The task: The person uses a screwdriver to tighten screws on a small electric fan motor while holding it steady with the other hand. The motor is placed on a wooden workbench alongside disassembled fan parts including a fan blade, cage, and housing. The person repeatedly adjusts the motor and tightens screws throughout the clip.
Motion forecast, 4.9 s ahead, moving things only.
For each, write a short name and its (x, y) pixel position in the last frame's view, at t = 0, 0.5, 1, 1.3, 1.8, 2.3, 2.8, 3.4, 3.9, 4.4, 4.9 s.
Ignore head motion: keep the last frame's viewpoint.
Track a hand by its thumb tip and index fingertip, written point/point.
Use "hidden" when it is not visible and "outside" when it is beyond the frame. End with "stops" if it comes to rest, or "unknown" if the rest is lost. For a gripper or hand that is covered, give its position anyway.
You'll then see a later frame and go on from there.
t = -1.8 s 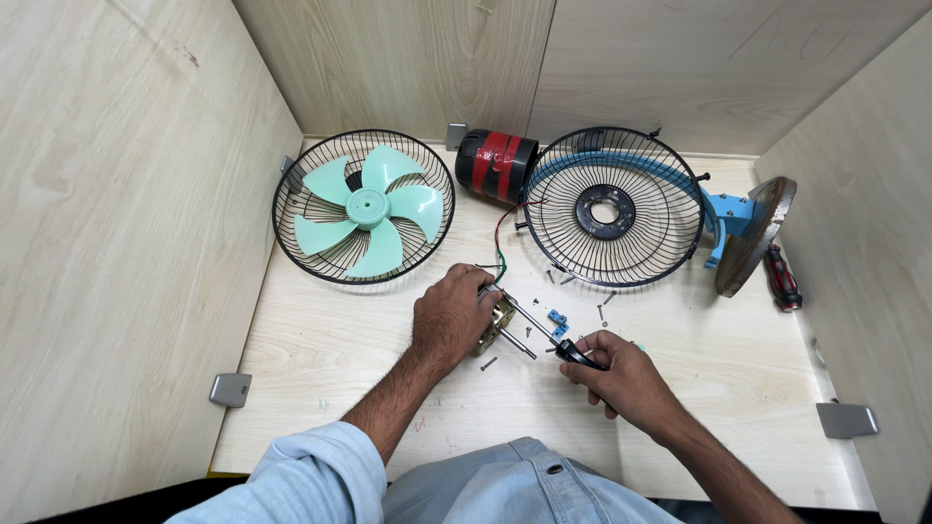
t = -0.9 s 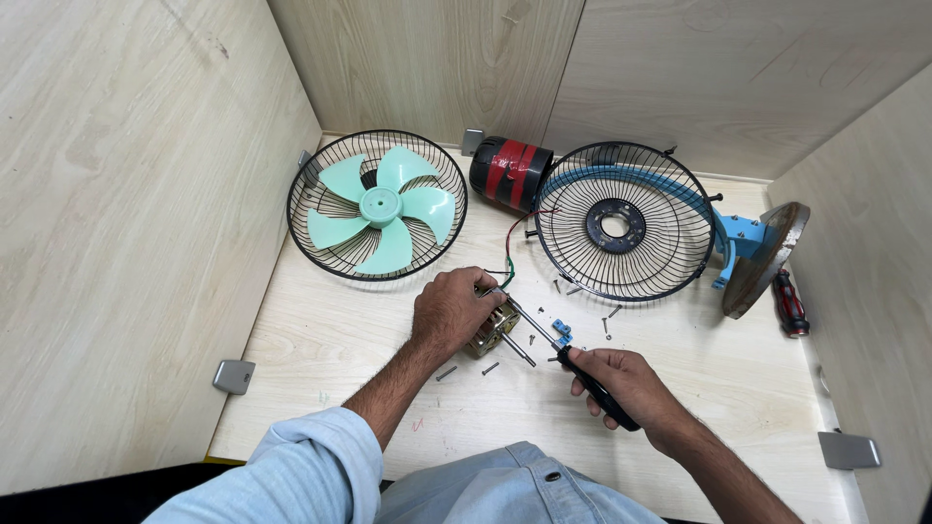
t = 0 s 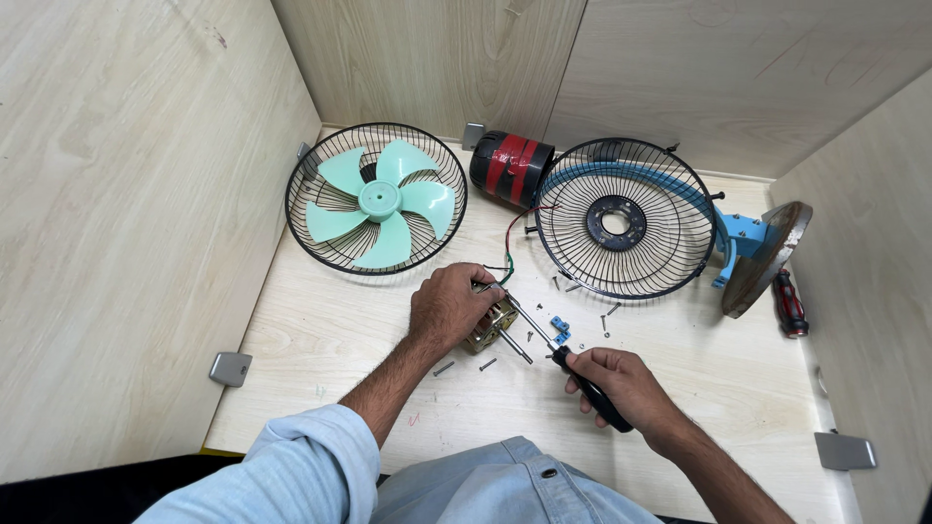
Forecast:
small metal fan motor: (488, 323) (488, 321) (489, 320) (489, 320) (489, 319) (492, 318) (497, 303) stops
left hand: (498, 295)/(490, 293) (498, 295)/(489, 292) (500, 294)/(490, 291) (501, 293)/(492, 292) (500, 293)/(492, 290) (499, 292)/(494, 292) (514, 304)/(493, 266) (510, 328)/(493, 274) stops

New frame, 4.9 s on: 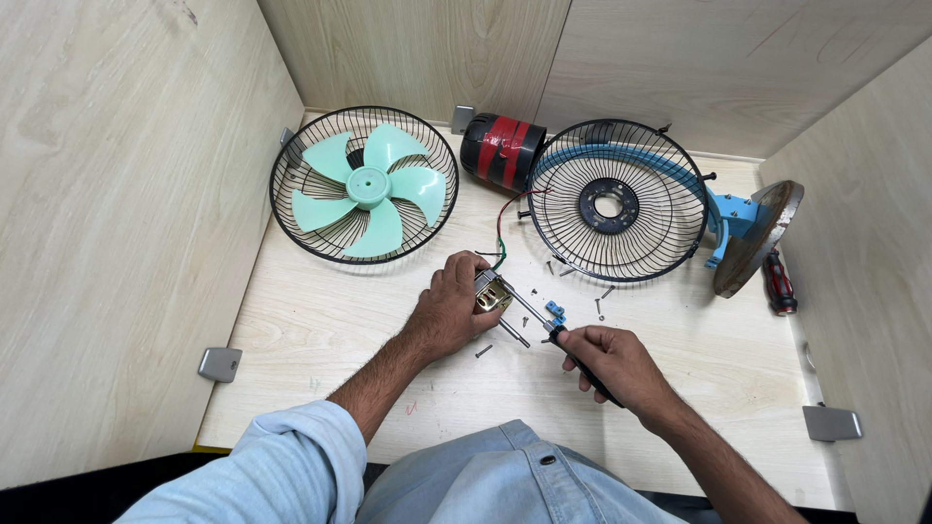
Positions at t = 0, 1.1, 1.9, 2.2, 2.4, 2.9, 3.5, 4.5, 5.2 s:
right hand: (564, 339)/(563, 356) (567, 337)/(568, 362) (561, 349)/(581, 338) (547, 341)/(557, 348) (559, 328)/(562, 349) (549, 352)/(565, 345) (552, 336)/(559, 363) (557, 335)/(560, 351) (558, 350)/(575, 331)

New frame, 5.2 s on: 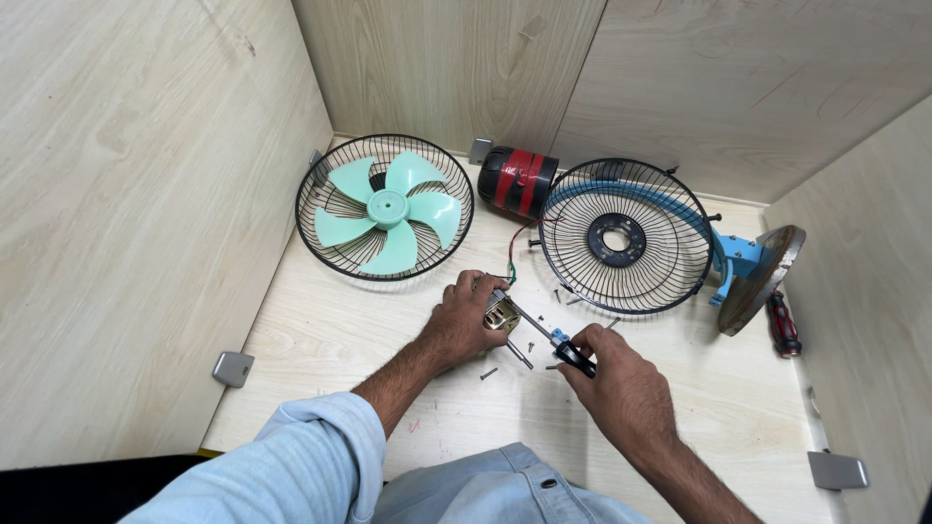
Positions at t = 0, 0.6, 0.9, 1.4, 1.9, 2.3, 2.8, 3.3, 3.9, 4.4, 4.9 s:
right hand: (566, 374)/(583, 356) (562, 360)/(567, 373) (566, 373)/(582, 359) (572, 355)/(568, 377) (571, 364)/(585, 354) (574, 348)/(574, 370) (568, 357)/(575, 371) (567, 362)/(578, 362) (561, 359)/(569, 370) stops

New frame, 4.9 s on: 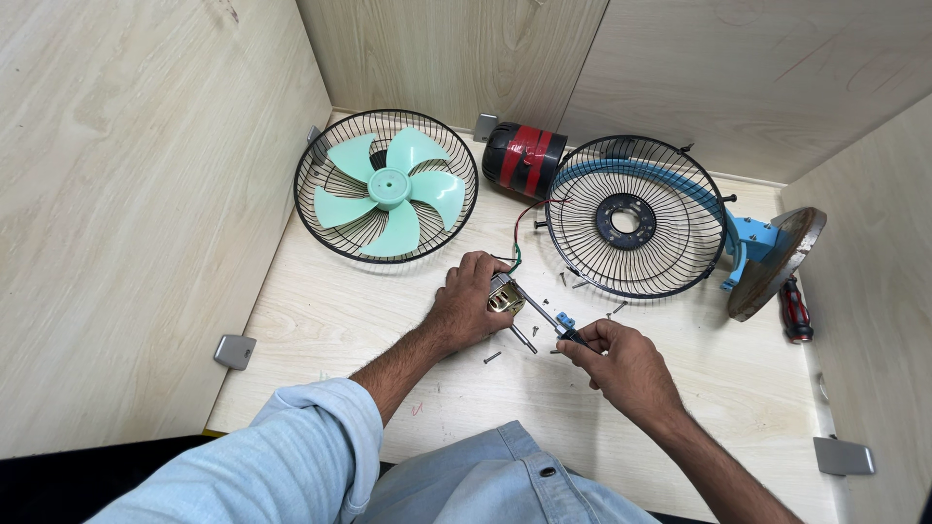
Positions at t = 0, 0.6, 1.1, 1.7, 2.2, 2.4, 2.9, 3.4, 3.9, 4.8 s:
black-handled screwdriver: (571, 336) (569, 348) (568, 347) (568, 346) (567, 344) (564, 345) (563, 348) (560, 363) (561, 325) (565, 334)
left hand: (504, 323)/(499, 267) (503, 324)/(499, 266) (504, 324)/(500, 268) (503, 325)/(500, 266) (506, 325)/(497, 267) (514, 327)/(499, 265) (519, 348)/(497, 266) stops
right hand: (564, 351)/(579, 355) (564, 340)/(567, 362) (571, 330)/(562, 362) (557, 348)/(567, 364) (558, 349)/(566, 362) (556, 351)/(566, 362) (553, 353)/(561, 363) (537, 378)/(560, 400) (539, 335)/(535, 340) (546, 335)/(529, 340)

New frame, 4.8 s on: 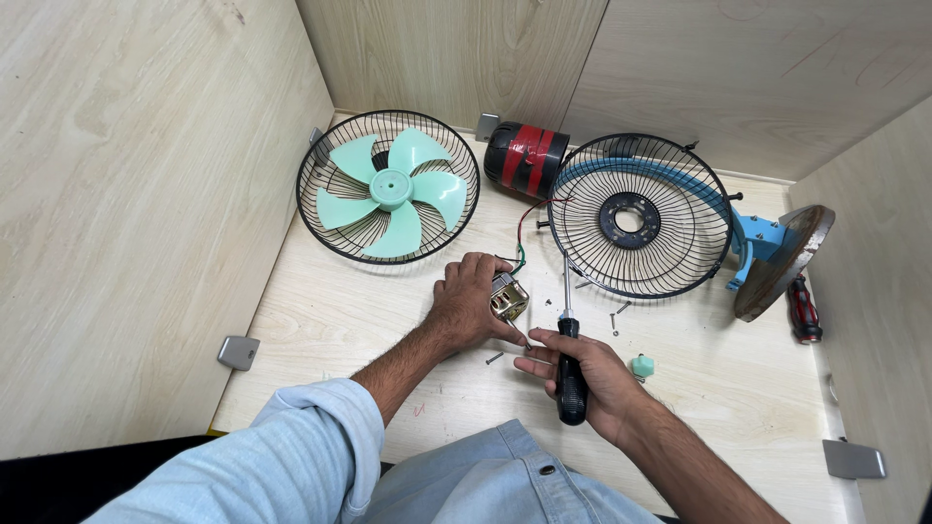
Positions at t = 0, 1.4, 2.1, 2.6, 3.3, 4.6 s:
black-handled screwdriver: (569, 335) (567, 351) (570, 346) (567, 348) (564, 347) (589, 343)
left hand: (519, 349)/(503, 268) (513, 327)/(504, 269) (514, 323)/(505, 267) (515, 319)/(504, 264) (514, 317)/(503, 263) (522, 324)/(513, 271)
right hand: (551, 335)/(533, 341) (554, 364)/(564, 361) (566, 362)/(578, 364) (564, 347)/(561, 368) (561, 335)/(556, 360) (590, 365)/(597, 351)

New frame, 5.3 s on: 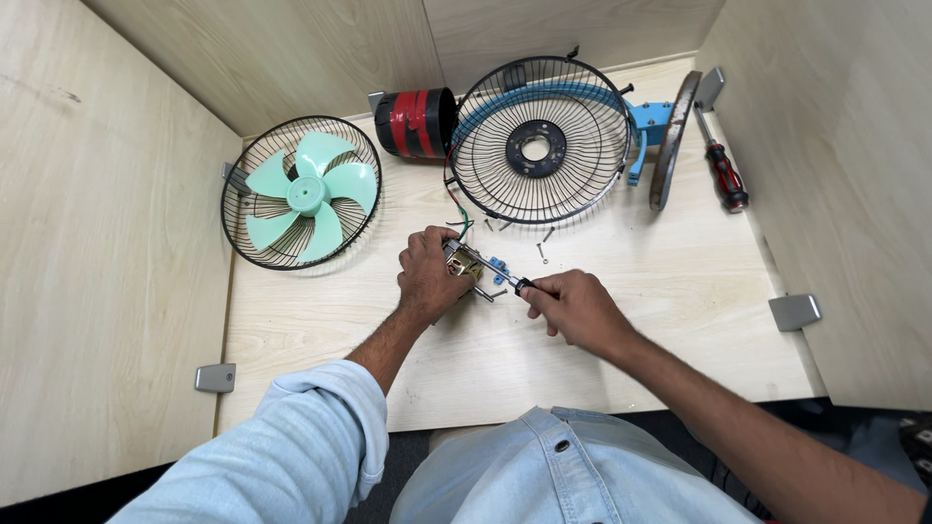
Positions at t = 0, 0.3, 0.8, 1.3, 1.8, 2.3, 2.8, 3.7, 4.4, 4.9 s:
small metal fan motor: (462, 262) (458, 259) (458, 258) (463, 256) (461, 257) (445, 267) (437, 274) (444, 265) (454, 262) (463, 261)
black-handled screwdriver: (524, 287) (518, 284) (571, 278) (626, 272) (625, 272) hidden hidden hidden (624, 296) (624, 296)
long metal screw: (549, 234) (549, 234) (549, 234) (549, 234) (549, 234) (549, 234) (537, 257) (543, 256) (476, 256) (482, 251)
left hand: (472, 285)/(450, 235) (472, 282)/(447, 233) (470, 279)/(447, 231) (476, 280)/(452, 229) (478, 279)/(452, 232) (469, 302)/(416, 244) (460, 312)/(404, 273) (465, 294)/(412, 247) (481, 280)/(448, 248) (490, 274)/(465, 247)
right hand: (526, 295)/(533, 314) (517, 283)/(530, 316) (573, 292)/(577, 292) (629, 292)/(636, 276) (619, 280)/(637, 269) (558, 260)/(550, 231) (545, 263)/(549, 259) (544, 266)/(550, 257) (483, 264)/(484, 263) (492, 256)/(491, 254)

